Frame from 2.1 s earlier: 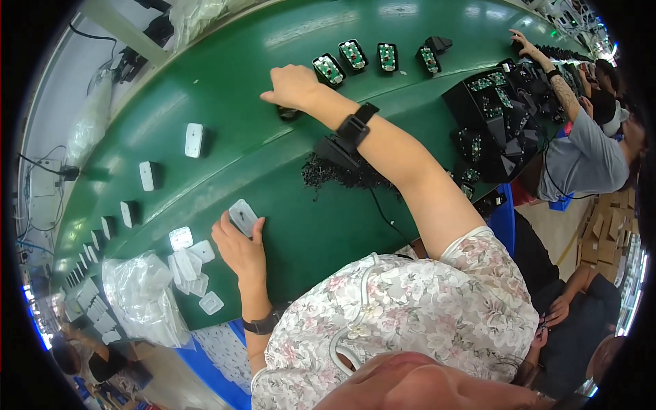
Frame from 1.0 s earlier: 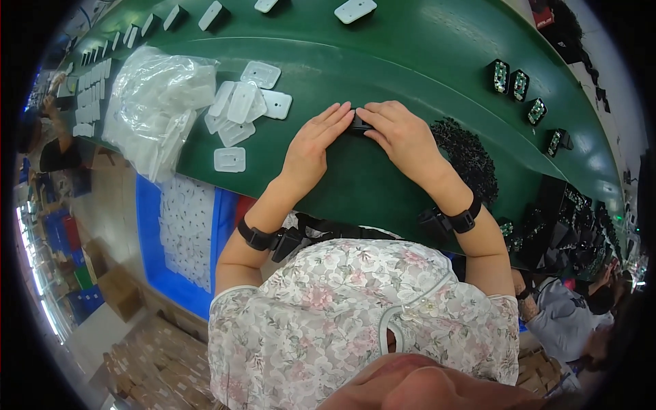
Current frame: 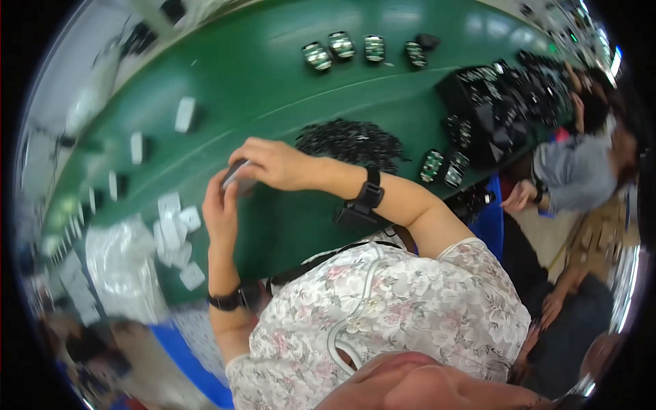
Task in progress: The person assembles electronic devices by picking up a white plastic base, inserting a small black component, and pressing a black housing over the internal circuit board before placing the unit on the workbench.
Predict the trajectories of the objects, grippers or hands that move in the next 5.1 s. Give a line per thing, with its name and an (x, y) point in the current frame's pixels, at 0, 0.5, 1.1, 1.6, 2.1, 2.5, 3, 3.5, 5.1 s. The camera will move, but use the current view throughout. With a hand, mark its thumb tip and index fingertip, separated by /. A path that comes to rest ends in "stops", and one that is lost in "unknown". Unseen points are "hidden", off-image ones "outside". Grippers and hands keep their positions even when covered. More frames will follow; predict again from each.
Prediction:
black housing with circuit board: (237, 170) (341, 153) (424, 157) (471, 201) (289, 97) (246, 102) (206, 142) stops
white plastic base: (237, 177) (341, 148) (427, 153) (475, 199) (288, 92) (242, 98) (202, 141) stops
white plastic base: (169, 204) (169, 204) (169, 204) (169, 204) (169, 204) (169, 204) (169, 204) (167, 193) (272, 152)
left hand: (230, 181)/(230, 169) (247, 158)/(252, 154) (259, 154)/(257, 149) (287, 174)/(283, 165) (218, 114)/(224, 117) (217, 115)/(207, 125) (149, 210)/(146, 206) (166, 184)/(154, 186) (262, 161)/(267, 156)
right hand: (241, 173)/(235, 160) (266, 164)/(261, 140) (282, 158)/(276, 133) (315, 178)/(310, 155) (365, 148)/(369, 130) (371, 146)/(374, 143) (369, 135)/(372, 133) (321, 153)/(315, 148) (286, 162)/(290, 159)

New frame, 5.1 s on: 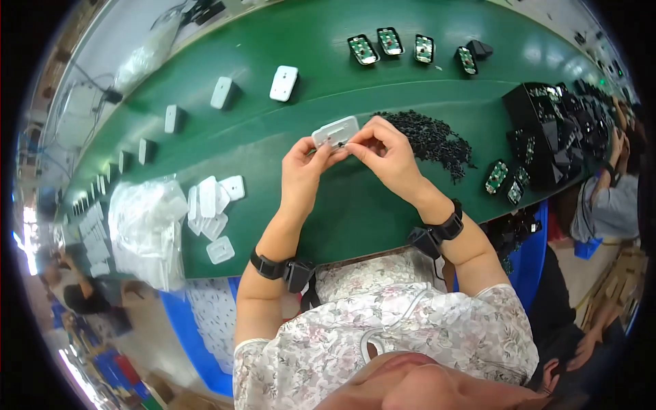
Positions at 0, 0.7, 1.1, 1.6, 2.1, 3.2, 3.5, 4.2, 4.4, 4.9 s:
black housing with circuit board: (363, 49) (363, 49) (363, 49) (342, 51) (325, 86) (301, 175) (304, 160) (333, 87) (322, 68) (304, 75)
white plastic base: (335, 133) (337, 139) (344, 150) (298, 164) (302, 163) hidden hidden (331, 83) (319, 65) (301, 72)
small black component: (341, 145) (339, 149) (315, 154) (291, 159) (300, 162) hidden hidden hidden hidden hidden
left hand: (322, 142)/(327, 138) (331, 148)/(332, 147) (336, 154)/(337, 152) (280, 146)/(284, 145) (309, 164)/(285, 148) (285, 194)/(293, 167) (300, 174)/(289, 150) (320, 86)/(322, 92) (310, 64)/(314, 76) (322, 97)/(304, 96)
right hand: (349, 146)/(354, 144) (347, 149)/(355, 141) (346, 154)/(355, 142) (329, 65)/(349, 47) (320, 97)/(320, 74) (317, 179)/(302, 167) (310, 153)/(300, 142) (384, 101)/(385, 77) (401, 123)/(401, 107) (401, 120)/(405, 115)

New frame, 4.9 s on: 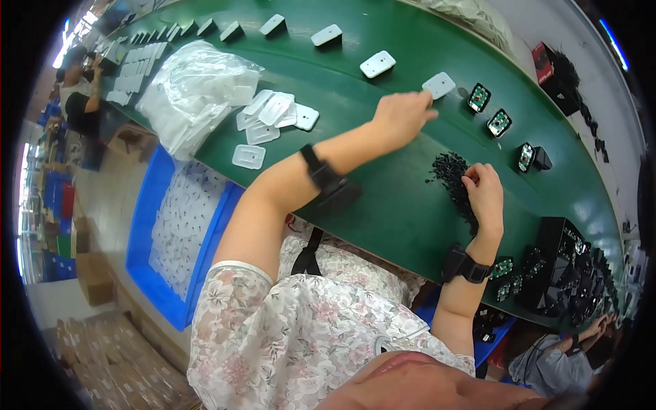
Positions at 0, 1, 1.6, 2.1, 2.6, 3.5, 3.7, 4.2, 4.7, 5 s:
black housing with circuit board: (479, 97) (479, 97) (479, 97) (479, 97) (479, 97) (479, 97) (479, 97) (479, 97) (459, 84) (425, 115)
white plastic base: (275, 108) (327, 98) (427, 176) (433, 157) (439, 158) (428, 156) (423, 149) (362, 144) (371, 139) (388, 149)
small black component: hidden hidden (444, 157) (433, 162) (432, 161) hidden hidden (361, 139) (378, 146) (389, 151)
left hand: (432, 113)/(419, 101) (325, 95)/(322, 82) (428, 164)/(438, 157) (423, 158)/(427, 146) (430, 164)/(430, 161) (418, 152)/(417, 153) (411, 147)/(413, 145) (362, 118)/(362, 120) (370, 154)/(371, 121) (369, 154)/(391, 130)
right hand: (467, 178)/(473, 176) (471, 170)/(479, 173) (445, 164)/(448, 153) (440, 167)/(444, 166) (437, 167)/(440, 170) (420, 162)/(430, 153) (418, 159)/(429, 153) (432, 130)/(442, 133) (446, 77)/(466, 72) (422, 120)/(429, 100)

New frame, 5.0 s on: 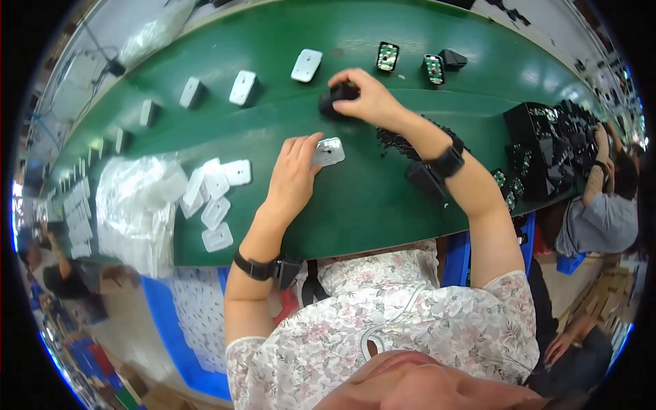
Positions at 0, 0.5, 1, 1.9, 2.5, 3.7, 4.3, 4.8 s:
black housing with circuit board: (339, 98) (325, 152) (323, 153) (367, 120) (351, 59) (323, 65) stops
white plastic base: (327, 152) hidden hidden (365, 116) (349, 55) (321, 62) stops
white plastic base: (215, 178) (215, 178) (215, 178) (215, 178) (215, 178) (316, 133) (390, 151) (382, 142)
left hand: (313, 166)/(318, 133) (293, 169)/(307, 139) (303, 177)/(317, 146) (351, 116)/(348, 110) (343, 60)/(319, 65) (310, 134)/(308, 121) (380, 139)/(382, 134) (370, 140)/(371, 138)
right hand: (340, 103)/(335, 81) (340, 152)/(325, 134) (346, 156)/(326, 142) (382, 122)/(381, 95) (402, 127)/(406, 121) (406, 110)/(401, 106) (390, 129)/(392, 129) (387, 135)/(390, 128)

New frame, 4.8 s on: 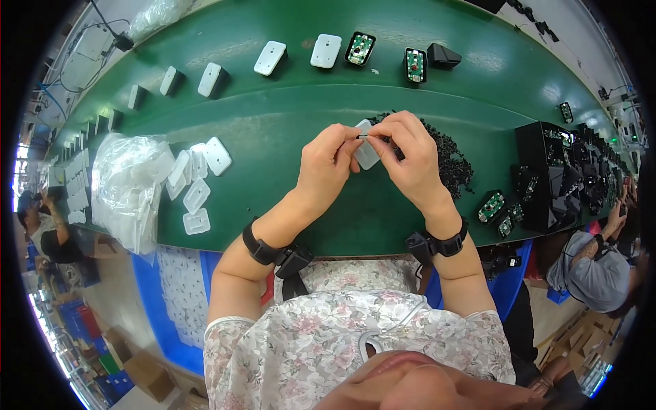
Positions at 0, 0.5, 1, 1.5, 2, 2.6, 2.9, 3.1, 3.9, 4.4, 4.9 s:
black housing with circuit board: (360, 48) (360, 48) (360, 48) (360, 48) (360, 48) (346, 54) (321, 105) (315, 122) (280, 168) (294, 151) (348, 84)
white plastic base: (365, 145) (362, 123) (367, 128) (377, 137) (323, 144) (280, 150) (283, 160) (291, 169) (295, 164) (297, 160) (347, 80)
small black component: (363, 136) (361, 129) (345, 131) (330, 133) (316, 135) (302, 148) (295, 155) (308, 160) hidden hidden hidden
left hand: (356, 139)/(358, 137) (351, 132)/(355, 127) (356, 135)/(358, 135) (357, 141)/(362, 136) (296, 130)/(303, 126) (301, 156)/(277, 130) (286, 172)/(282, 142) (297, 174)/(297, 147) (276, 186)/(293, 158) (298, 155)/(290, 134) (339, 83)/(334, 84)
right hand: (375, 136)/(378, 130) (374, 134)/(380, 136) (368, 137)/(377, 136) (366, 146)/(376, 139) (353, 138)/(358, 124) (343, 37)/(360, 45) (341, 101)/(336, 79) (343, 126)/(332, 102) (328, 171)/(303, 152) (319, 152)/(308, 120) (404, 100)/(413, 81)

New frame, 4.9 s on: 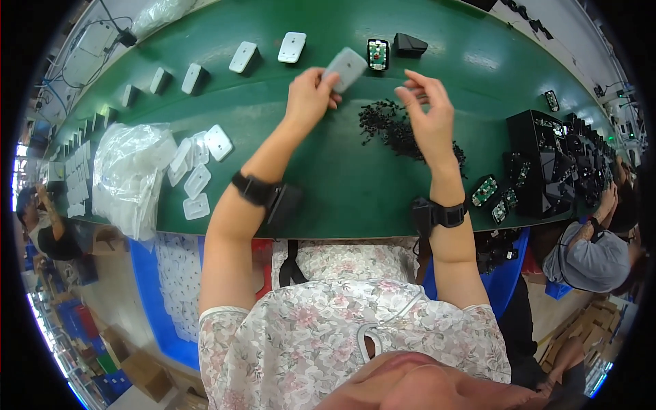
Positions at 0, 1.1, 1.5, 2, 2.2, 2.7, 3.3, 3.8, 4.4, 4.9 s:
black housing with circuit board: (346, 74) (329, 52) stops
white plastic base: (345, 70) (326, 49) stops
black housing with circuit board: (377, 54) (377, 54) (377, 54) (377, 54) (377, 54) (377, 54) (377, 54) (377, 54) (358, 55) (337, 120)
white plastic base: (217, 142) (221, 143) (338, 129) (357, 137) (357, 146) (355, 116) (354, 116) (354, 113) (298, 122) (286, 130)
small black component: hidden hidden hidden (358, 121) (356, 123) (353, 120) (354, 122) (350, 116) (318, 120) (291, 124)
left hand: (338, 75)/(333, 77) (234, 144)/(215, 128) (333, 119)/(332, 104) (352, 124)/(353, 118) (351, 128)/(353, 122) (349, 127)/(349, 116) (348, 124)/(346, 123) (332, 114)/(338, 112) (300, 101)/(288, 98) (286, 136)/(286, 104)
right hand: (399, 90)/(408, 72) (397, 99)/(401, 95) (378, 108)/(373, 104) (365, 124)/(364, 120) (365, 125)/(366, 120) (364, 122)/(372, 120) (368, 117)/(378, 106) (358, 116)/(365, 110) (342, 50)/(361, 40) (348, 128)/(339, 104)

